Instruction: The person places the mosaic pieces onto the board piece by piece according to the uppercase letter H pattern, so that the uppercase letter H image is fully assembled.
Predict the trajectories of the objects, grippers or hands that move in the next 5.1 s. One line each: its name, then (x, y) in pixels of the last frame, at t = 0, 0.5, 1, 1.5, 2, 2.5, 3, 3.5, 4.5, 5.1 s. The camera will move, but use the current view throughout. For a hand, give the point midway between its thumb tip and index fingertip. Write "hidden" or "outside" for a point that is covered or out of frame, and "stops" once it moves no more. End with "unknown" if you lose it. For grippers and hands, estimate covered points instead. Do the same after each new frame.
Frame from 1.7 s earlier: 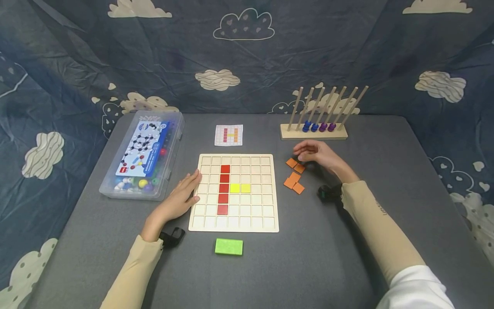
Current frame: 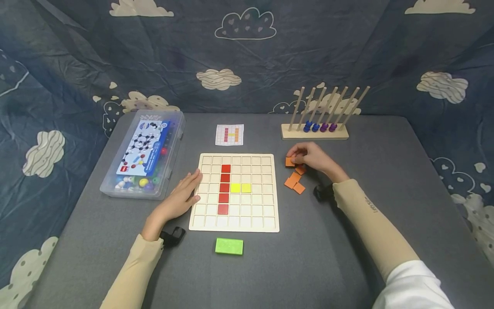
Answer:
orange square tile: (289, 162) (270, 165) (256, 168) stops
orange square tile: (300, 170) (300, 170) (300, 170) (300, 170) (300, 170) (300, 170) (300, 170) (302, 169) (279, 171) (258, 176)
right hand: (296, 158) (277, 161) (263, 165) (265, 163) (295, 157) (315, 159) (309, 166) (307, 168) (286, 167) (265, 172)

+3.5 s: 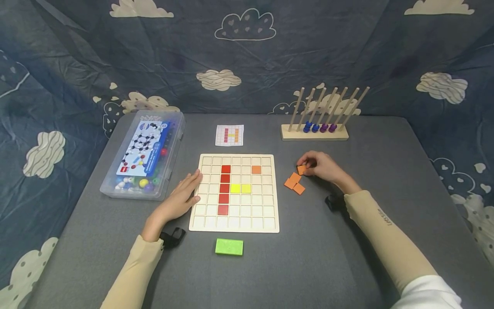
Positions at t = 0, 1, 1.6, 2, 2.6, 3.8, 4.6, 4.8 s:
orange square tile: (302, 170) (278, 172) (258, 177) stops
right hand: (307, 169) (286, 167) (265, 173) (264, 173) (274, 167) (303, 172) stops

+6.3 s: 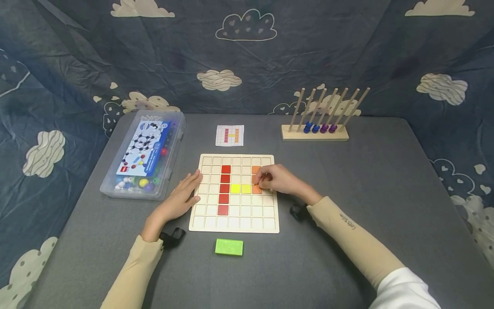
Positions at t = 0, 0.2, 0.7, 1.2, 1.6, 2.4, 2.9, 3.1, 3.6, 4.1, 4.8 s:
orange square tile: (290, 184) (290, 184) (290, 184) (290, 184) (290, 184) (291, 184) (276, 189) (261, 196) (257, 199) stops
right hand: (265, 184) (268, 181) (289, 171) (300, 173) (297, 179) (299, 180) (283, 184) (269, 191) (265, 194) (274, 187) (312, 175)

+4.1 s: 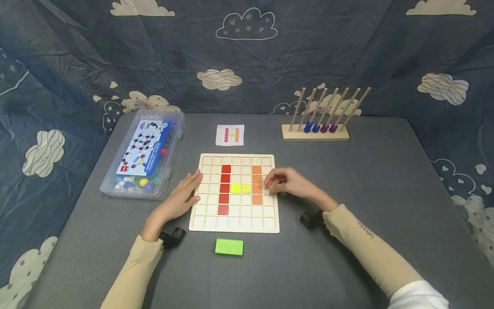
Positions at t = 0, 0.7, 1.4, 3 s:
orange square tile: (300, 191) (300, 191) (300, 191) (258, 208)
right hand: (274, 186) (312, 175) (308, 186) (266, 203)

